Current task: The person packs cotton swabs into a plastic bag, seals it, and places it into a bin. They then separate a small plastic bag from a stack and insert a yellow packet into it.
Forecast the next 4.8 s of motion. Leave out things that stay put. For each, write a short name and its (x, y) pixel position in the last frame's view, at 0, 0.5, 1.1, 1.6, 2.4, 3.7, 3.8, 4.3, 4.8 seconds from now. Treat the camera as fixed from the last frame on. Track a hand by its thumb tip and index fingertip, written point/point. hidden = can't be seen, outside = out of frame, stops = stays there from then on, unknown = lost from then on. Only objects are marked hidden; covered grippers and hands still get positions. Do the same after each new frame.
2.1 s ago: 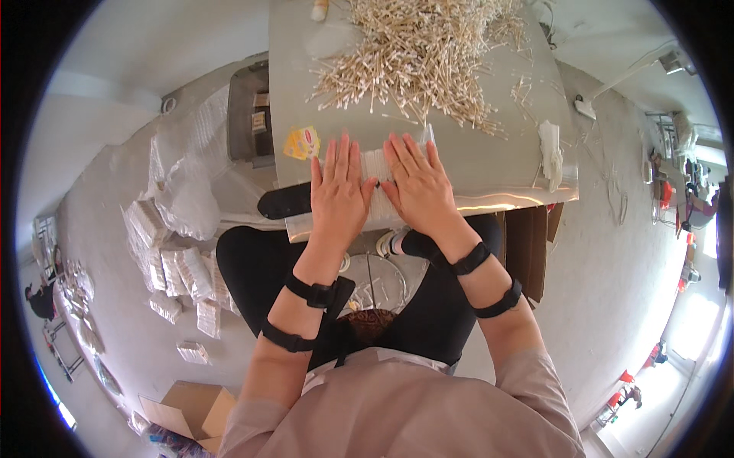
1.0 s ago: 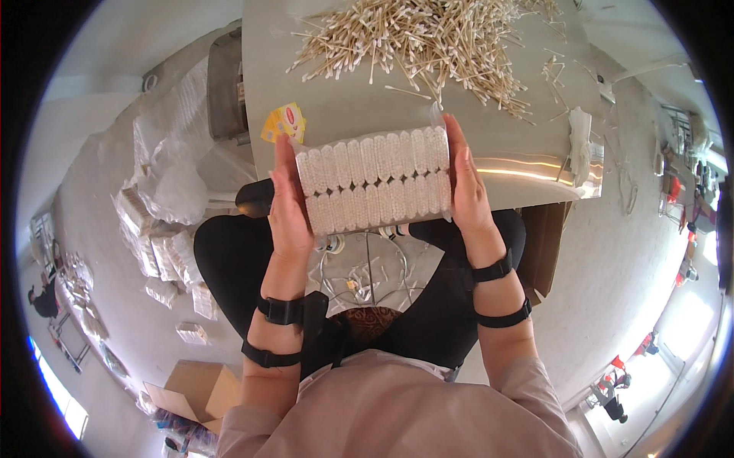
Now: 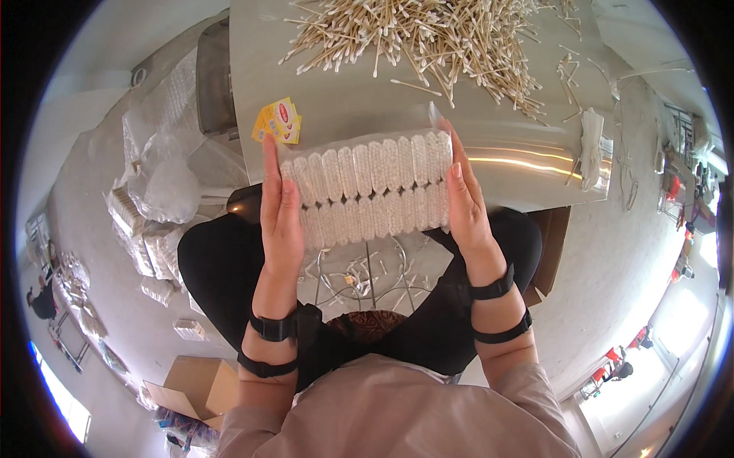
left hand: (296, 184)/(270, 140) (386, 209)/(375, 144) (458, 201)/(454, 140) (431, 193)/(415, 132) unknown
right hand: (455, 165)/(445, 124) (466, 158)/(456, 123) (493, 155)/(474, 122) (494, 152)/(475, 121) (383, 206)/(391, 149) (474, 188)/(494, 142) (472, 181)/(482, 137) unknown

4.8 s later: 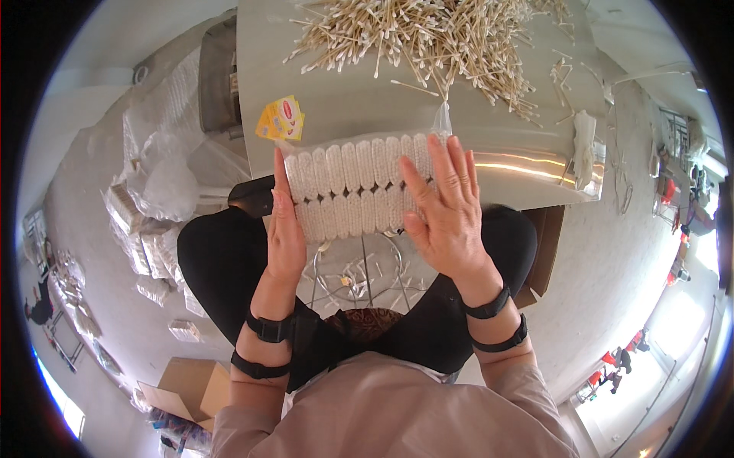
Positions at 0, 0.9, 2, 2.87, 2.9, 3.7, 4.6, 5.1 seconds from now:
left hand: (274, 188)/(281, 152) (274, 187)/(283, 148) (267, 187)/(279, 148) (271, 186)/(282, 147) (271, 186)/(283, 147) (278, 186)/(287, 149) (260, 182)/(279, 145) (274, 177)/(285, 143)
right hand: (407, 207)/(414, 155) (396, 211)/(402, 164) (388, 210)/(394, 155) (382, 215)/(399, 153) (383, 214)/(401, 151) (449, 177)/(446, 139) (462, 140)/(438, 127) (450, 171)/(435, 126)

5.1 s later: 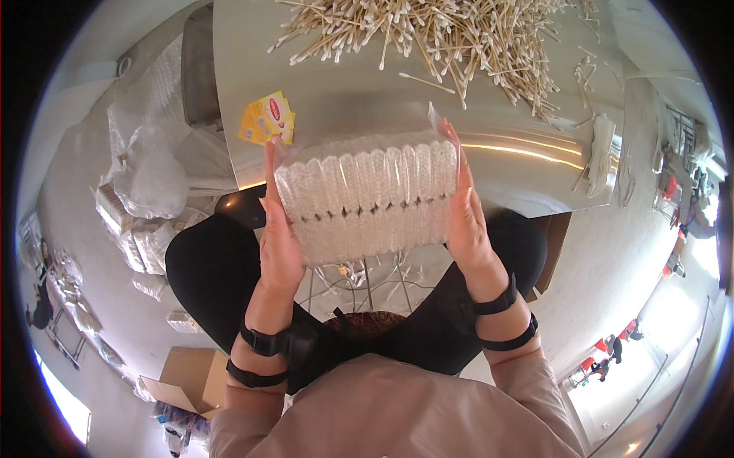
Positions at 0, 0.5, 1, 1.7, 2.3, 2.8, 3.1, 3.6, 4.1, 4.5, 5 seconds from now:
clear bag of cotton swab packs: (367, 200) (375, 201) (364, 210) (392, 176) (331, 289) (193, 350) (138, 292) (100, 236) (108, 210) stops
left hand: (261, 191)/(273, 145) (242, 185)/(281, 137) (257, 180)/(272, 130) (317, 179)/(312, 140) (263, 323)/(232, 249) (197, 354)/(183, 295) (166, 306)/(165, 277) (118, 250)/(119, 237) (115, 228)/(127, 228) (196, 228)/(197, 225) (215, 240)/(207, 218)
right hand: (469, 191)/(449, 126) (490, 177)/(461, 120) (475, 180)/(445, 113) (475, 167)/(454, 141) (414, 310)/(425, 233) (199, 451)/(141, 371) (342, 147)/(359, 99) (428, 153)/(433, 123) (432, 164)/(440, 135) (409, 158)/(413, 130) (364, 160)/(364, 129)

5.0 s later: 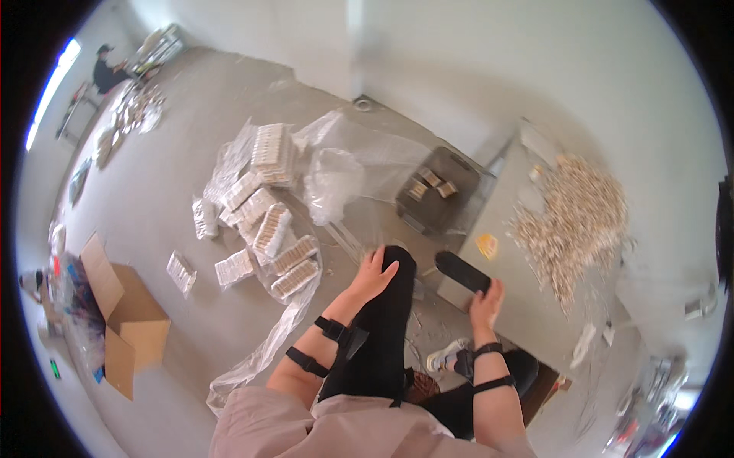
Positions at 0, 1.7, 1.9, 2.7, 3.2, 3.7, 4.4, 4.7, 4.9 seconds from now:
stack of small clear plastic bags: (529, 197) (529, 197) (529, 197) (529, 197) (535, 198) (551, 183) (540, 265) (527, 265) (520, 266)
left hand: (393, 263)/(383, 250) (464, 269)/(472, 247) (473, 268)/(482, 244) (509, 197)/(499, 173) (507, 193)/(500, 183) (522, 172)/(514, 168) (504, 269)/(497, 250) (502, 259)/(499, 248) (501, 267)/(499, 263)
right hand: (481, 293)/(494, 279) (503, 300)/(504, 294) (507, 291)/(509, 284) (504, 290)/(506, 283) (494, 290)/(494, 286) (495, 290)/(493, 285) (508, 277)/(511, 267) (502, 280)/(507, 271) (506, 280)/(513, 272)

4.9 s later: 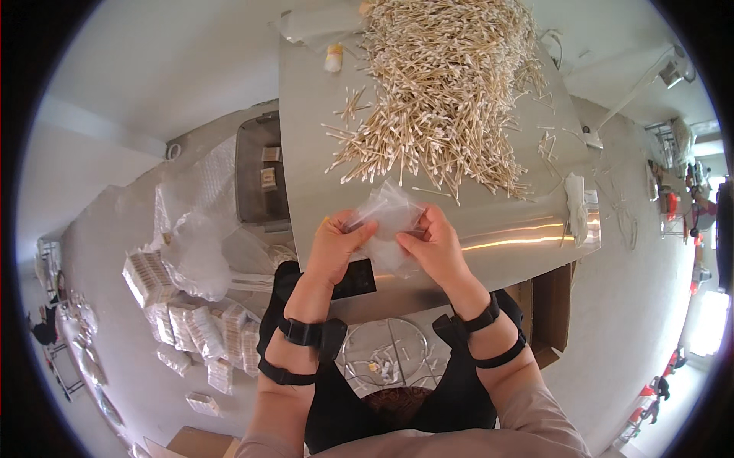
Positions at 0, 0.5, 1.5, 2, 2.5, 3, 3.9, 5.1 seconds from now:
stack of small clear plastic bags: (387, 222) (379, 211) (384, 202) (385, 196) (396, 200) (395, 205) (390, 192) (396, 208)
left hand: (375, 226)/(373, 217) (375, 223)/(369, 216) (378, 224)/(371, 210) (370, 219)/(364, 204) (364, 217)/(371, 203) (382, 220)/(390, 211) (391, 220)/(382, 202) (387, 234)/(382, 219)
right hand: (398, 234)/(403, 211) (397, 219)/(401, 193) (403, 214)/(410, 197) (412, 203)/(417, 197) (416, 202)/(424, 192) (410, 203)/(414, 185) (401, 207)/(402, 200) (412, 225)/(414, 203)

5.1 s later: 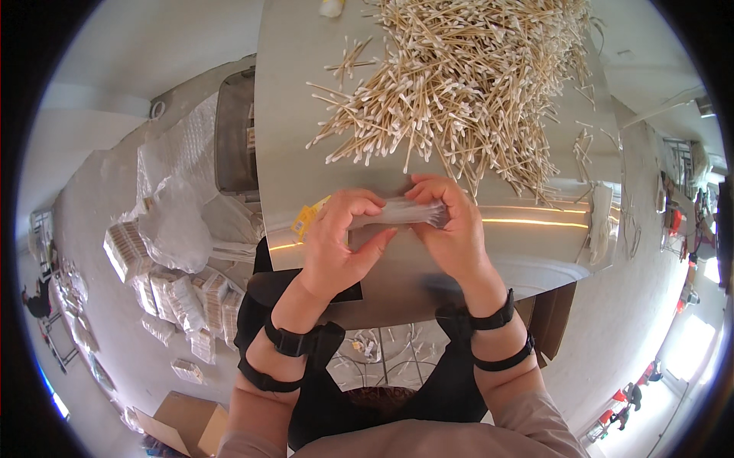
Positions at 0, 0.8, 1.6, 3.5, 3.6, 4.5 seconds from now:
stack of small clear plastic bags: (397, 214) (405, 219) (356, 207) (315, 29) stops
bundle of yellow and white packets: (331, 7) (331, 7) (331, 7) (376, 179) (375, 178) (389, 177)
left hand: (382, 234)/(377, 218) (374, 228)/(376, 211) (324, 203)/(322, 199) (373, 210)/(362, 157) (372, 210)/(363, 160) (376, 199)/(383, 174)
right hand: (414, 223)/(420, 198) (422, 223)/(434, 214) (391, 215)/(402, 194) (379, 201)/(362, 179) (379, 199)/(361, 180) (385, 198)/(381, 190)

